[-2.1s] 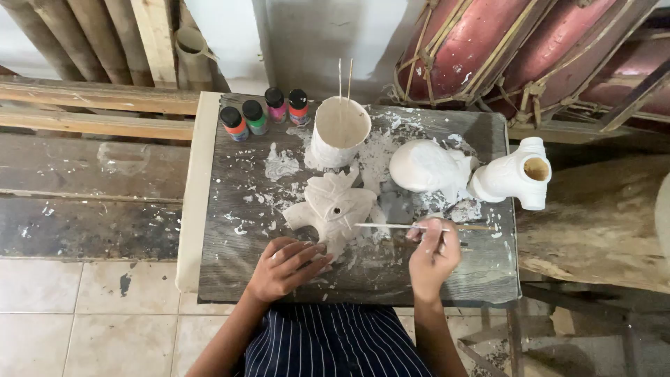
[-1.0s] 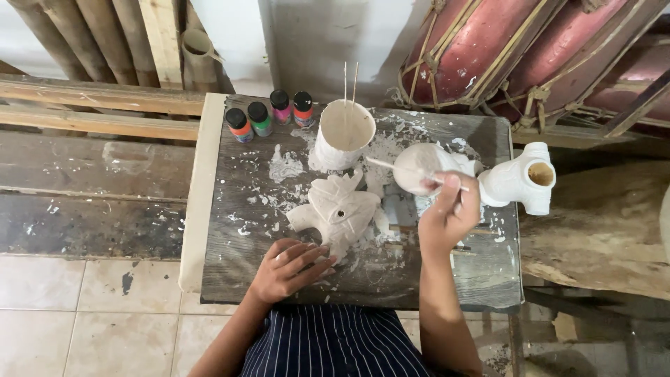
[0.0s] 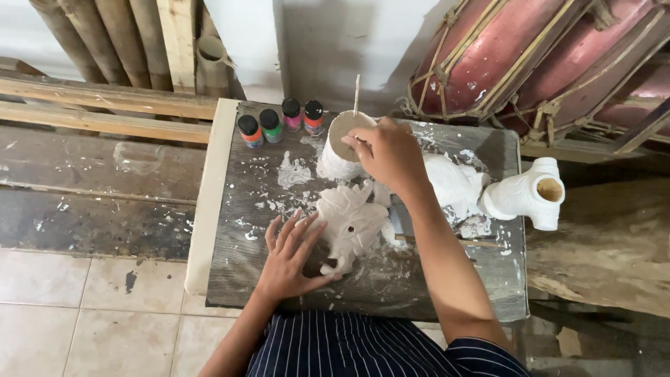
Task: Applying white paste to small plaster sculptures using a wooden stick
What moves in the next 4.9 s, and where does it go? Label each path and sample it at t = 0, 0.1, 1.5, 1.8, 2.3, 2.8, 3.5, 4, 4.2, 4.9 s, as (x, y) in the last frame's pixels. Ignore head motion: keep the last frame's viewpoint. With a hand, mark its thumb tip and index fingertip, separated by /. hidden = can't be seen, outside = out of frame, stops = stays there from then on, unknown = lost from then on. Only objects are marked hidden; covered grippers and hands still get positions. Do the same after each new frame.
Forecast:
thin paste-coated wooden stick: (358, 141) (368, 138) (398, 233) (405, 237) (411, 233) (399, 220) (405, 216) (407, 222) (414, 226) (415, 229)
right hand: (351, 142)/(351, 137) (371, 134)/(361, 135) (441, 234)/(422, 236) (446, 239)/(426, 241) (454, 234)/(433, 237) (436, 215)/(415, 224) (444, 213)/(423, 219) (446, 218)/(425, 225) (456, 225)/(436, 231) (454, 227)/(432, 236)

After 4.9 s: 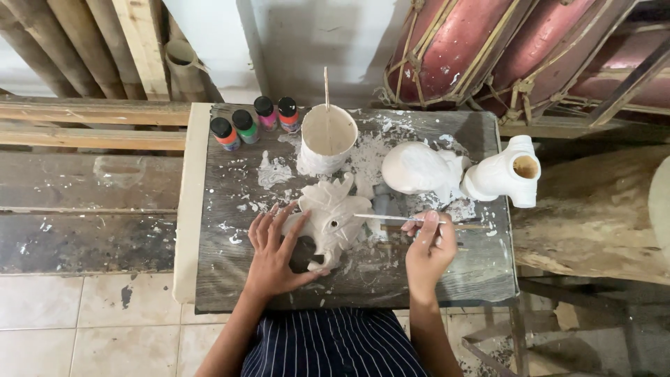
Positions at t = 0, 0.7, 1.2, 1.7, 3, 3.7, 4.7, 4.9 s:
thin paste-coated wooden stick: (397, 218) (399, 161) (391, 160) (383, 160) (386, 197) (382, 205) (359, 231) (379, 197)
right hand: (435, 212)/(414, 223) (451, 167)/(431, 166) (320, 139)/(318, 135) (427, 155)/(409, 156) (419, 200)/(401, 203) (411, 210)/(397, 212) (389, 232)/(376, 236) (417, 197)/(398, 204)

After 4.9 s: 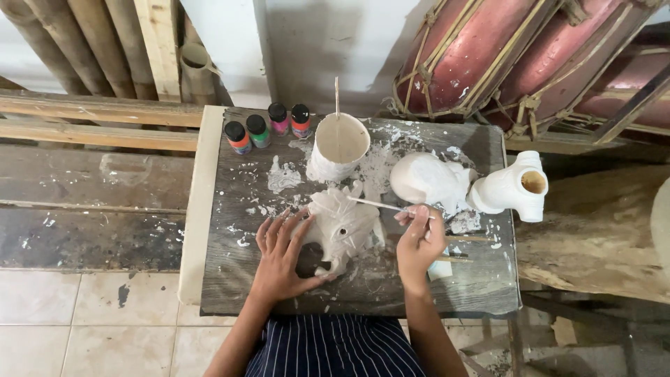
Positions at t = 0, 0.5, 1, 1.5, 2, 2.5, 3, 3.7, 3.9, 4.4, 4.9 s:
thin paste-coated wooden stick: (388, 206) (369, 228) (377, 233) (397, 160) (392, 163) (388, 166) (378, 208) (379, 208) (379, 204) (376, 202) (353, 237)
right hand: (426, 208)/(406, 214) (400, 233)/(386, 237) (393, 246)/(382, 243) (438, 173)/(420, 170) (332, 142)/(334, 147) (431, 167)/(411, 166) (411, 206)/(394, 210) (416, 207)/(398, 209) (406, 207)/(393, 209) (412, 200)/(394, 206) (377, 245)/(368, 244)

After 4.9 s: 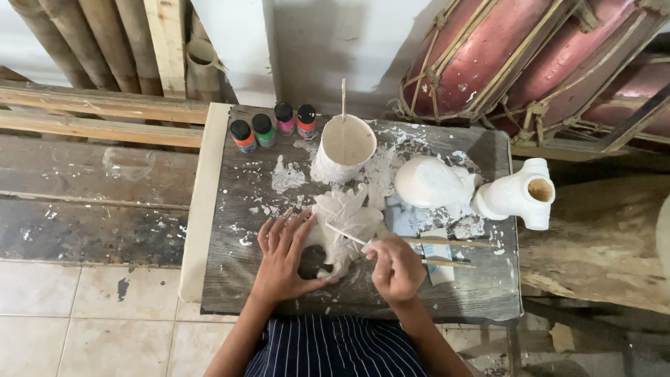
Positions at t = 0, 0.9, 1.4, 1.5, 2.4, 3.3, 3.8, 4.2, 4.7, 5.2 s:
thin paste-coated wooden stick: (357, 240) (374, 213) (360, 230) (382, 214) (361, 241) (368, 147) (365, 140) (370, 213) (366, 212) (367, 207)
right hand: (381, 249)/(371, 247) (408, 214)/(392, 215) (390, 237)/(377, 236) (417, 215)/(399, 216) (384, 261)/(374, 256) (376, 137)/(371, 142) (375, 130)/(364, 137) (409, 210)/(390, 213) (392, 224)/(381, 219) (402, 210)/(386, 212)

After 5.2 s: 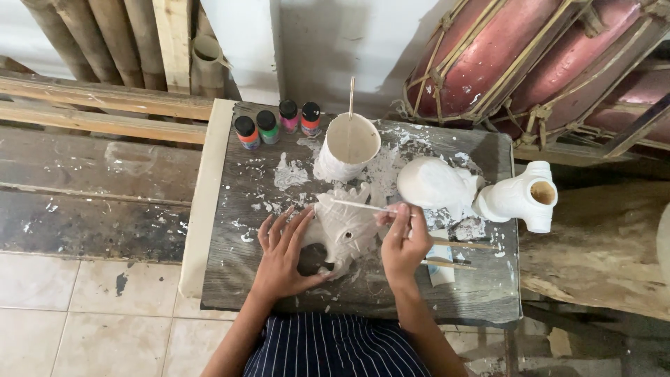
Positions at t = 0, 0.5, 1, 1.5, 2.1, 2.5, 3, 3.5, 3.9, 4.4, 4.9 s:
thin paste-coated wooden stick: (370, 206) (342, 230) (351, 240) (355, 203) (342, 221) (341, 221) (393, 165) (396, 167) (400, 168) (339, 247) (353, 242)
left hand: (336, 276)/(313, 212) (336, 277)/(312, 212) (335, 276)/(312, 213) (333, 277)/(310, 212) (335, 277)/(308, 211) (333, 277)/(307, 212) (335, 278)/(306, 211) (334, 280)/(305, 212) (332, 279)/(302, 211) stops
right hand: (404, 209)/(388, 211) (367, 240)/(356, 241) (364, 253)/(356, 249) (380, 207)/(367, 209) (362, 225)/(354, 229) (359, 224)/(352, 228) (434, 180)/(419, 175) (346, 147)/(349, 155) (445, 174)/(427, 170) (368, 248)/(356, 250) (382, 248)/(368, 247)

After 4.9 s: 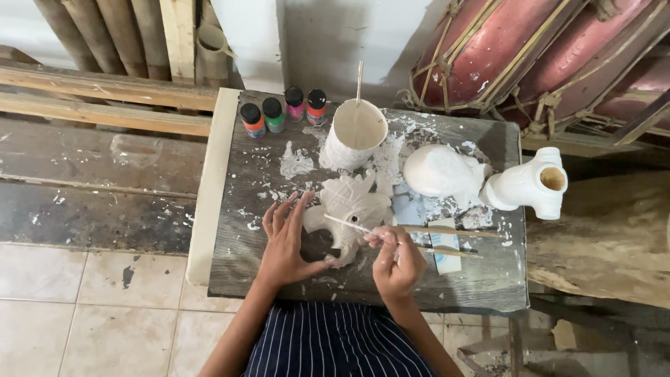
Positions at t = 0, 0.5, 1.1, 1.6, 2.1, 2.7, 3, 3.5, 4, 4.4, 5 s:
thin paste-coated wooden stick: (360, 228) (346, 230) (342, 228) (353, 220) (357, 231) (354, 236) (347, 236) (339, 237) (352, 228) (357, 235) (359, 233)
right hand: (390, 234)/(375, 233) (374, 233)/(360, 233) (367, 227)/(354, 233) (380, 222)/(364, 227) (386, 236)/(372, 240) (378, 238)/(367, 242) (373, 238)/(361, 243) (363, 235)/(350, 243) (380, 228)/(366, 235) (384, 237)/(370, 240) (382, 241)/(368, 242)

